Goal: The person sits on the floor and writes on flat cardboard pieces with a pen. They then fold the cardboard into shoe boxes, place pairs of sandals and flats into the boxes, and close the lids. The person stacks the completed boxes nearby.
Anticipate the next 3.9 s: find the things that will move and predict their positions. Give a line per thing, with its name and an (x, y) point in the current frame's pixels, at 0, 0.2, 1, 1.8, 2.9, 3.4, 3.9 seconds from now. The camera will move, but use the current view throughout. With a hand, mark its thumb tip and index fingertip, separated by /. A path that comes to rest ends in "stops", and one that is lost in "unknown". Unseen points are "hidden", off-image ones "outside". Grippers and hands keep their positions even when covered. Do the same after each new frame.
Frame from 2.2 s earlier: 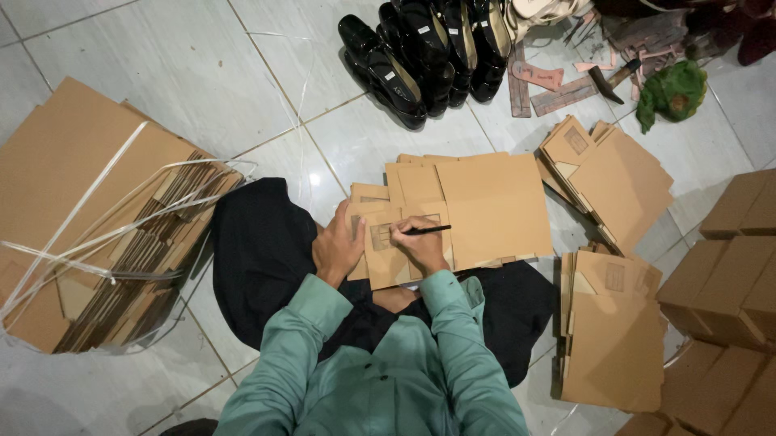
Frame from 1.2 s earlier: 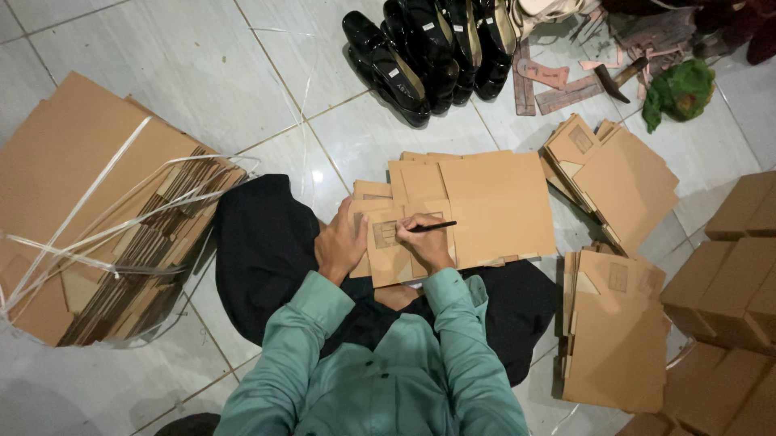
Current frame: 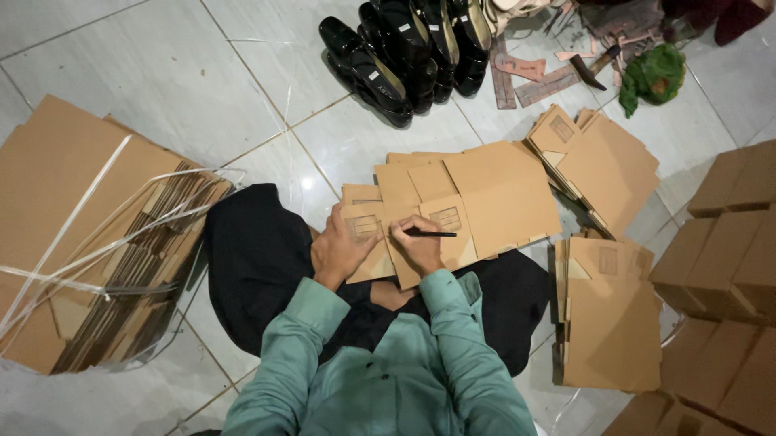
black pen: (430, 234) (414, 225) (401, 223) stops
right hand: (394, 224)/(399, 231) (379, 221)/(383, 228) (367, 218)/(373, 225) (370, 221)/(375, 226) (366, 225)/(373, 231) stops

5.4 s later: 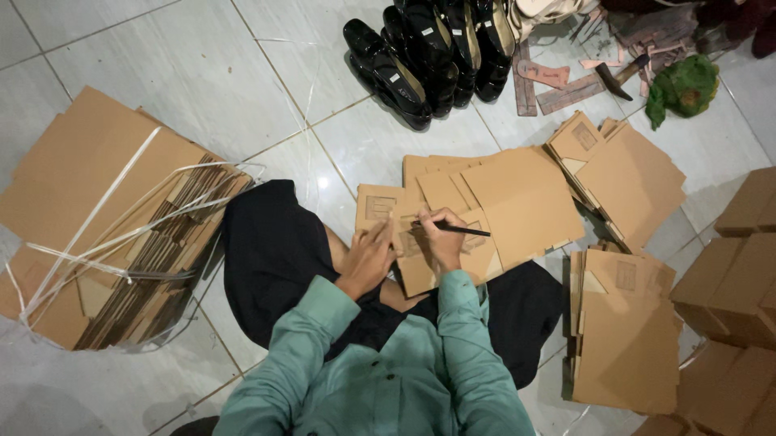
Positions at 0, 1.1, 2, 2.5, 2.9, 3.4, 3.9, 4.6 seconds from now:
black pen: (461, 230) (484, 238) (409, 224) stops
flat cardboard box blank: (418, 257) (458, 212) (449, 202) stops
flat cardboard box blank: (382, 211) (399, 237) (377, 250) stops
left hand: (398, 252)/(390, 217) (368, 235)/(341, 214) (379, 249)/(347, 229) stops
right hand: (423, 212)/(429, 223) (448, 214)/(454, 227) (376, 223)/(381, 228) (376, 223)/(382, 229) (377, 224)/(383, 229) (378, 228)/(386, 238) stops

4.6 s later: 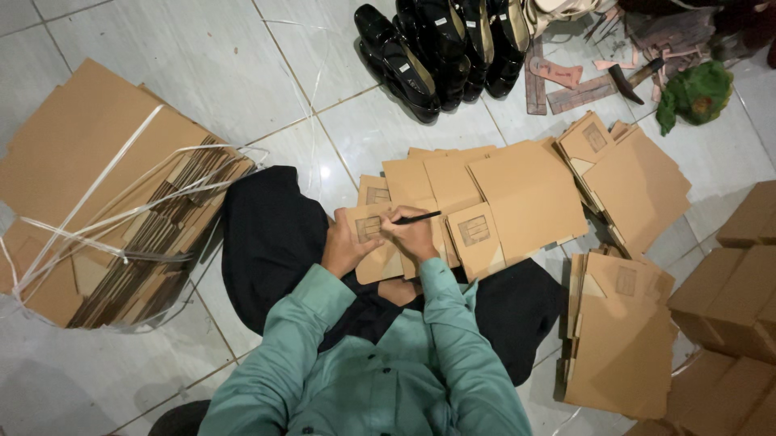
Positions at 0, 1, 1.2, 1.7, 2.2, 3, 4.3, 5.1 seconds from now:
black pen: (417, 218) (437, 210) (422, 195) (431, 201) (428, 205) stops
flat cardboard box blank: (381, 240) (408, 267) stops
left hand: (384, 241)/(352, 215) (396, 260)/(382, 240) (393, 243)/(378, 218) (370, 211)/(354, 192) (384, 222)/(383, 205) stops
right hand: (383, 219)/(391, 226) (405, 198)/(411, 210) (393, 189)/(398, 198) (398, 191)/(402, 202) (393, 197)/(399, 205) (391, 202)/(398, 208) stops

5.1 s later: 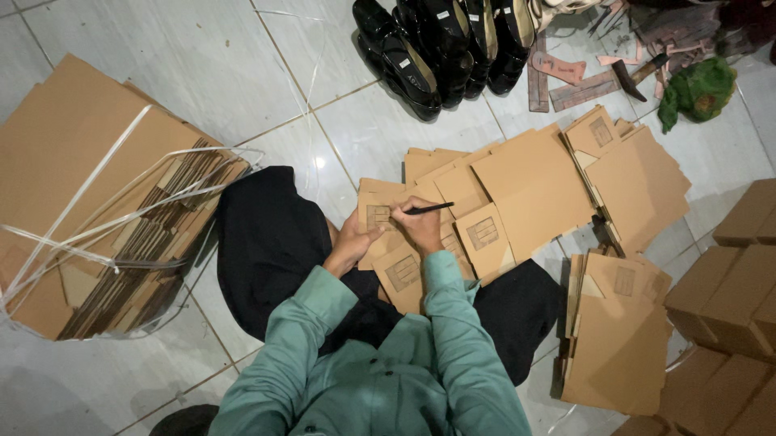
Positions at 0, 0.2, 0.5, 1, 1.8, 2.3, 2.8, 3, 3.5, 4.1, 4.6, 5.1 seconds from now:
black pen: (427, 210) (424, 211) (423, 209) (531, 242) (525, 258) (574, 250) (557, 240) (565, 265) hidden hidden (546, 221) (546, 221)
flat cardboard box blank: (526, 199) (526, 199) (526, 199) (526, 199) (512, 235) (492, 240) (497, 214) (505, 220) (545, 203) (450, 211) (456, 205) (451, 187)
flat cardboard box blank: (461, 201) (461, 201) (461, 201) (461, 201) (413, 245) (396, 233) hidden hidden hidden hidden hidden hidden
flat cardboard box blank: (404, 277) (404, 277) (404, 277) (404, 277) (376, 272) (357, 256) hidden hidden hidden hidden hidden hidden
flat cardboard box blank: (380, 216) (379, 216) (379, 214) (384, 216) (360, 211) (359, 187) hidden hidden hidden hidden hidden hidden
left hand: (384, 227)/(380, 205) (384, 227)/(380, 204) (383, 227)/(379, 205) (384, 224)/(375, 204) (368, 239)/(348, 210) (351, 202)/(349, 194) (400, 252)/(398, 223) (379, 234)/(383, 206) (471, 212)/(451, 169) (444, 269)/(475, 235) (451, 265)/(481, 229) (455, 246)/(477, 215)
right hand: (393, 209)/(400, 215) (392, 213)/(400, 218) (390, 210)/(399, 217) (523, 205)/(517, 205) (523, 263)/(553, 264) (577, 248)/(572, 250) (559, 233)/(571, 222) (564, 248)/(578, 234) (601, 258)/(598, 265) (598, 266)/(598, 254) (572, 268)/(583, 264) (636, 383)/(624, 374)

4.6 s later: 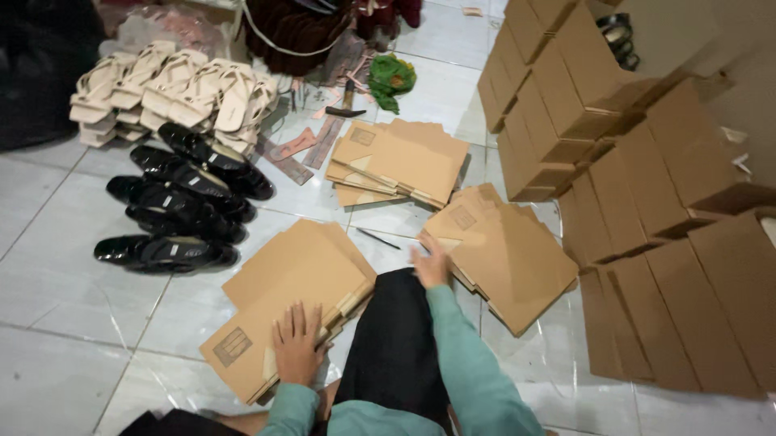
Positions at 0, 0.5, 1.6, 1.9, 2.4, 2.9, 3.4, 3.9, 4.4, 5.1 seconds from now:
flat cardboard box blank: (289, 303) (276, 294) (276, 283) stops
stack of flat cardboard blanks: (501, 256) (498, 252) (504, 312) (521, 328) (524, 328) (514, 333) (505, 318) (513, 299) (570, 306) (448, 154)
left hand: (329, 344)/(316, 301) (322, 327)/(309, 294) (445, 298)/(426, 249) (450, 252)/(446, 240) (474, 263)/(460, 244) (483, 293)/(487, 263) (459, 266)/(473, 253) (340, 324)/(314, 300) (364, 347)/(415, 364) (363, 301)/(349, 305)
right hand: (414, 253)/(421, 242) (531, 277)/(527, 276) (520, 367)/(535, 347) (539, 383)/(556, 353) (537, 375)/(551, 355) (529, 373)/(540, 357) (520, 357)/(530, 343) (532, 350)/(546, 338) (585, 381)/(590, 362) (469, 164)/(494, 126)

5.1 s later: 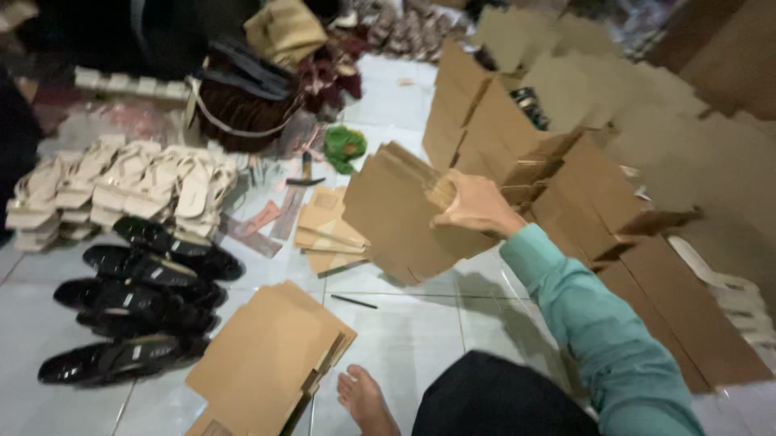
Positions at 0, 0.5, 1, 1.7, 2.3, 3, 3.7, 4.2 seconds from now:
stack of flat cardboard blanks: (412, 216) (410, 154) (548, 18) outside outside outside outside (488, 58)
left hand: (351, 368)/(336, 375) (334, 256)/(317, 270) (314, 60)/(298, 101) outside outside outside outside (482, 37)/(482, 44)
right hand: (435, 226)/(449, 191) (442, 162)/(435, 134) outside/(648, 42) outside outside outside outside (508, 77)/(514, 91)

